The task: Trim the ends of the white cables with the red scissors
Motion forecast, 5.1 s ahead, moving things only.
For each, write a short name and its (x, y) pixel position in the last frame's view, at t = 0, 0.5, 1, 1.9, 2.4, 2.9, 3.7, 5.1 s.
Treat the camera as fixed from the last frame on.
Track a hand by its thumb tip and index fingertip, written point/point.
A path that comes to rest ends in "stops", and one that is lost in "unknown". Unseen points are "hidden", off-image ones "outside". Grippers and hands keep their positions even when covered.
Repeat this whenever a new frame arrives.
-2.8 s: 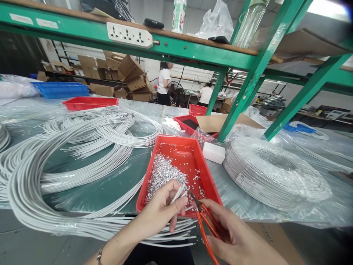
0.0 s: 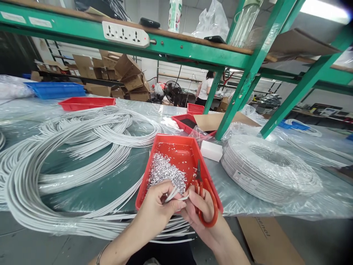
red scissors: (203, 196) (209, 202) (207, 210) (208, 194) (201, 172) (210, 224) (215, 231) (215, 213)
coiled bundle of white cables: (62, 224) (62, 226) (82, 223) (93, 228) (63, 228) (62, 228) (71, 231) (59, 229)
left hand: (184, 199)/(178, 205) (183, 197)/(177, 206) (183, 207)/(179, 218) (186, 202)/(181, 217) (186, 192)/(184, 203) (185, 195)/(188, 198) (187, 204)/(188, 219) (192, 202)/(183, 218)
right hand: (188, 190)/(191, 206) (183, 199)/(186, 199) (183, 209)/(187, 211) (195, 183)/(200, 195) (196, 179)/(196, 171) (214, 243)/(201, 205) (212, 235)/(200, 211) (190, 207)/(187, 206)

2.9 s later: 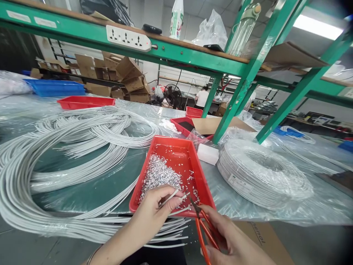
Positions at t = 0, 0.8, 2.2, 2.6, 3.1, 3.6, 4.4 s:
red scissors: (203, 227) (208, 233) (208, 215) (207, 212) (207, 208) (198, 215) (199, 229)
coiled bundle of white cables: (54, 226) (63, 229) (51, 226) (51, 227) (49, 226) (57, 230) (60, 227)
left hand: (180, 197)/(183, 200) (181, 205)/(181, 221) (185, 203)/(176, 220) (185, 204)/(177, 221) (191, 227)/(186, 240) (174, 194)/(179, 198) (177, 202)/(178, 204)
right hand: (206, 247)/(196, 208) (204, 237)/(193, 214) (183, 208)/(181, 208) (181, 208)/(179, 208) (190, 197)/(186, 194) (196, 221)/(187, 190) (200, 245)/(188, 203)

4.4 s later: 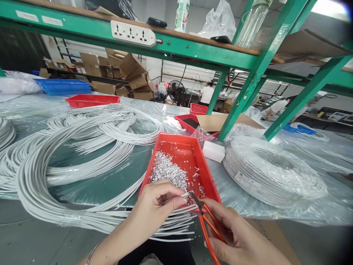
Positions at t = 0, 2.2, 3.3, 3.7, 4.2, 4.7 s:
red scissors: (207, 224) (193, 190) (208, 197) (209, 203) (208, 191) (210, 173)
coiled bundle of white cables: (76, 217) (45, 234) (73, 218) (75, 218) (74, 218) (80, 219)
left hand: (185, 197)/(186, 199) (182, 208)/(180, 222) (190, 201)/(180, 205) (187, 199)/(180, 208) (193, 229)/(190, 235) (143, 228)/(150, 214)
right hand: (209, 239)/(195, 199) (181, 197)/(182, 212) (189, 191)/(192, 205) (186, 198)/(186, 200) (196, 182)/(194, 189) (206, 174)/(203, 166)

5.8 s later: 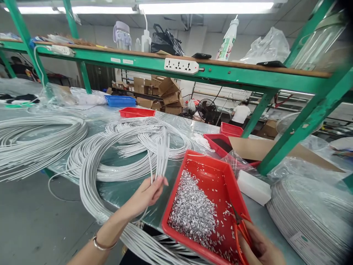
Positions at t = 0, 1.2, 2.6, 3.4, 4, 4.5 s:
red scissors: hidden outside (267, 260) (262, 252) (246, 236) (271, 237)
coiled bundle of white cables: (104, 216) (113, 224) (118, 223) (120, 220) stops
left hand: (163, 176)/(168, 186) (217, 242)/(217, 242) (224, 248)/(219, 261) (221, 236)/(219, 245) (226, 246)/(222, 253) (227, 247)/(221, 240)

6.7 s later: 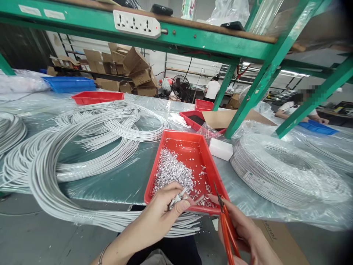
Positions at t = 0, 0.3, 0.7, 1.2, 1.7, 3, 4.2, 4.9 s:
red scissors: (227, 224) (220, 226) (210, 230) (211, 228) (215, 211) (210, 210) (208, 204) (223, 213)
left hand: (188, 200)/(193, 208) (188, 200)/(183, 202) (189, 203)/(183, 205) (187, 202)/(184, 216) (188, 210)/(189, 224) (191, 211)/(189, 226) (186, 196)/(187, 200) (179, 189)/(179, 193)

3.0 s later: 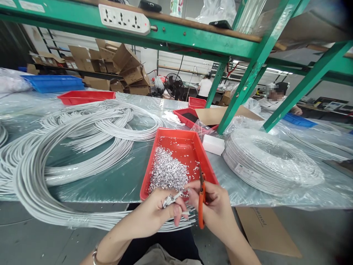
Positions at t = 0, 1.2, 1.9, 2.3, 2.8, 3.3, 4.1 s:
red scissors: (202, 200) (200, 195) (214, 202) (192, 217) (198, 219) (198, 206) (198, 201)
left hand: (184, 202)/(183, 217) (180, 190)/(181, 193) (173, 183)/(174, 187) (177, 191)/(170, 198) (176, 196)/(172, 199) (177, 198)/(177, 212) (174, 195)/(174, 207)
right hand: (189, 191)/(188, 199) (186, 194)/(192, 202) (205, 206)/(202, 176) (194, 231)/(186, 202) (199, 223)/(188, 198) (182, 203)/(182, 202) (174, 201)/(175, 202)

